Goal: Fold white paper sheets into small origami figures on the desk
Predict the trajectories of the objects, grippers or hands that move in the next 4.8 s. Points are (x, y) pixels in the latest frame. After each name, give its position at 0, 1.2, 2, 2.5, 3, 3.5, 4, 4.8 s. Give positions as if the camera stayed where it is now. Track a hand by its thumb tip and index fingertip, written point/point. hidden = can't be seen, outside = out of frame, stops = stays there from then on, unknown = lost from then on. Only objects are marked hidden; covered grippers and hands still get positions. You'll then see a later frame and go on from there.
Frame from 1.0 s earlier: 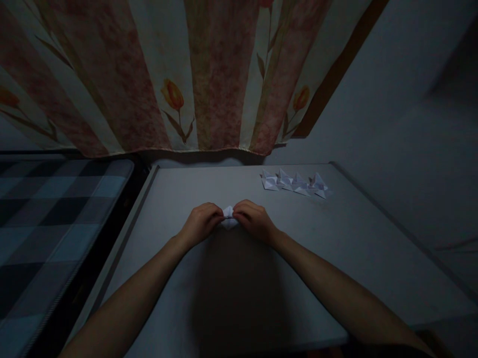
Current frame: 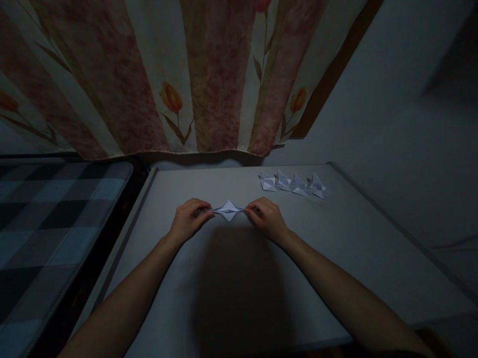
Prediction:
white origami paper boat: (229, 211) (305, 198) stops
white origami paper boat: (267, 182) (267, 182) (267, 182) (267, 182) (267, 182) (267, 182) (268, 184) (228, 221)
left hand: (213, 213)/(210, 209) (206, 206)/(207, 207) (204, 248)/(193, 184) (217, 301)/(227, 240) (216, 302)/(228, 240) (222, 230)/(206, 245) (208, 212)/(195, 228) (222, 218)/(225, 217)
right hand: (247, 209)/(247, 212) (325, 201)/(326, 201) (298, 251)/(301, 187) (257, 297)/(236, 242) (256, 297)/(235, 243) (270, 209)/(271, 210) (278, 191)/(272, 190) (235, 219)/(233, 213)

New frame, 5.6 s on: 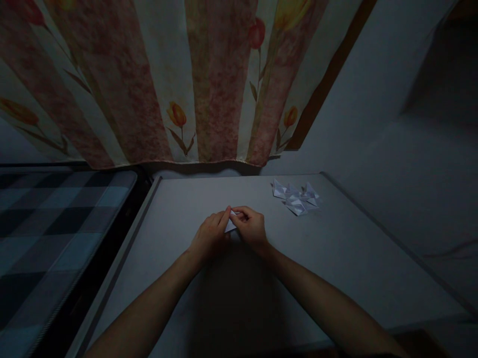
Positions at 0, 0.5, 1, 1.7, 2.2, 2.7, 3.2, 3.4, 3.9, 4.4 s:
white origami paper boat: (231, 223) (228, 222) (226, 216) (227, 216) (229, 220) (228, 218) (223, 217) (229, 222) (223, 217) (225, 214)
left hand: (224, 233)/(231, 208) (220, 224)/(223, 207) (217, 221)/(225, 209) (223, 222)/(221, 212) (222, 225)/(222, 213) (226, 225)/(225, 217) (219, 216)/(216, 210) (224, 221)/(222, 208) (215, 221)/(218, 210) (220, 221)/(214, 212)
right hand: (230, 213)/(230, 211) (227, 224)/(219, 211) (238, 216)/(228, 213) (235, 218)/(233, 210) (238, 219)/(236, 212) (233, 219)/(232, 216) (237, 220)/(233, 225) (231, 224)/(229, 213) (238, 222)/(228, 213) (236, 222)/(236, 205)

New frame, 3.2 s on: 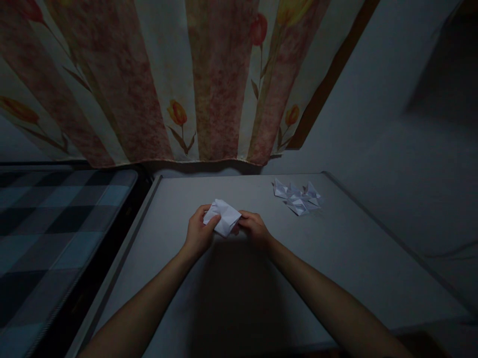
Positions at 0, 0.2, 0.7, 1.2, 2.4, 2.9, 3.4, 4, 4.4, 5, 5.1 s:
white origami paper boat: (223, 217) (229, 222) (224, 217) (225, 214) (226, 218) (226, 216) (226, 216) (230, 222) (225, 210) (235, 215) (233, 217)
left hand: (220, 216)/(217, 210) (224, 220)/(222, 207) (215, 221)/(219, 210) (221, 221)/(214, 211) (213, 214)/(219, 225) (218, 221)/(210, 211) (218, 221)/(212, 211) (223, 223)/(220, 220) (211, 211)/(211, 209) (226, 232)/(228, 224) (222, 230)/(224, 234)
right hand: (237, 220)/(233, 225) (232, 224)/(230, 212) (239, 222)/(229, 213) (237, 221)/(237, 204) (239, 216)/(237, 221) (239, 220)/(240, 210) (242, 219)/(239, 220) (244, 215)/(243, 218) (245, 211)/(239, 207) (234, 219)/(233, 216) (233, 220)/(232, 223)

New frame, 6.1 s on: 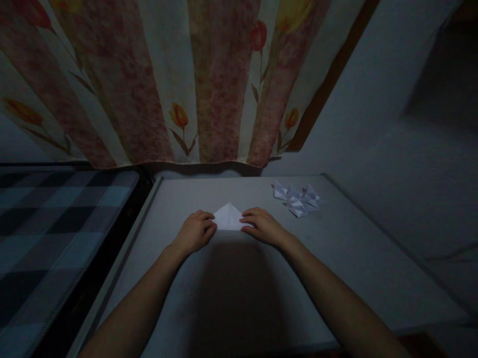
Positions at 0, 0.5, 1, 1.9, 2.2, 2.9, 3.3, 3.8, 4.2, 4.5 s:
white origami paper boat: (229, 218) (226, 214) (229, 215) (235, 205) (237, 213) (223, 202) (225, 219) (219, 219) (208, 241) (201, 242)
left hand: (213, 228)/(217, 229) (212, 228)/(214, 222) (217, 227)/(213, 227) (205, 218)/(206, 199) (216, 231)/(221, 216) (182, 200)/(181, 199) (194, 205)/(184, 188) (214, 218)/(207, 200) (194, 204)/(192, 191) (192, 194)/(187, 180)
right hand: (242, 230)/(238, 223) (248, 224)/(244, 226) (245, 223)/(244, 215) (258, 203)/(256, 204) (258, 207)/(257, 208) (259, 201)/(264, 202) (252, 206)/(264, 186) (232, 250)/(225, 217) (221, 334)/(196, 291) (200, 343)/(175, 299)

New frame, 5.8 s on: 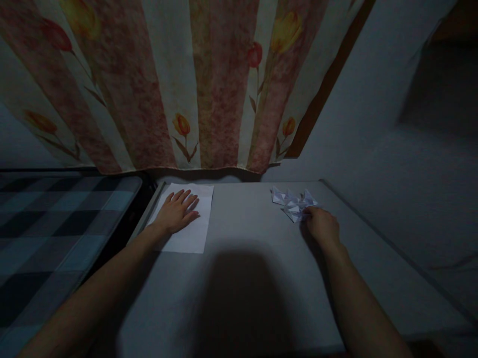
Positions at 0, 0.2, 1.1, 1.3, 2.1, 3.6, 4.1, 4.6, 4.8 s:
white origami paper boat: (294, 212) (273, 215) (228, 227) (228, 227) (229, 222) stops
left hand: (197, 213)/(197, 198) (211, 214)/(207, 201) (223, 229)/(222, 232) (221, 230)/(223, 230) (223, 228)/(226, 218) (215, 230)/(214, 226) (221, 225)/(219, 216) (219, 220)/(220, 221) (219, 222)/(218, 210)
right hand: (310, 218)/(304, 212) (288, 214)/(281, 212) (235, 225)/(233, 222) (233, 226)/(232, 226) (227, 229)/(226, 213) (235, 226)/(236, 217) (234, 223)/(236, 217) (234, 221)/(235, 221) (234, 220)/(237, 213)

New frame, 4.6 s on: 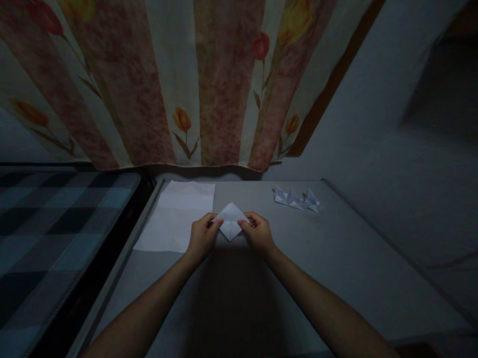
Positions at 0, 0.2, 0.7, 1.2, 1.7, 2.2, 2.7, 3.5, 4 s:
left hand: (222, 220)/(223, 221) (222, 222)/(221, 209) (232, 239)/(233, 213) (226, 233)/(232, 212) (221, 231)/(230, 219) (222, 228)/(221, 214) stops
right hand: (238, 221)/(238, 221) (238, 220)/(241, 213) (243, 216)/(241, 212) (233, 226)/(245, 202) (242, 226)/(235, 216) (240, 223)/(243, 210) (242, 223)/(243, 213) (240, 225)/(248, 214) (240, 223)/(244, 220)

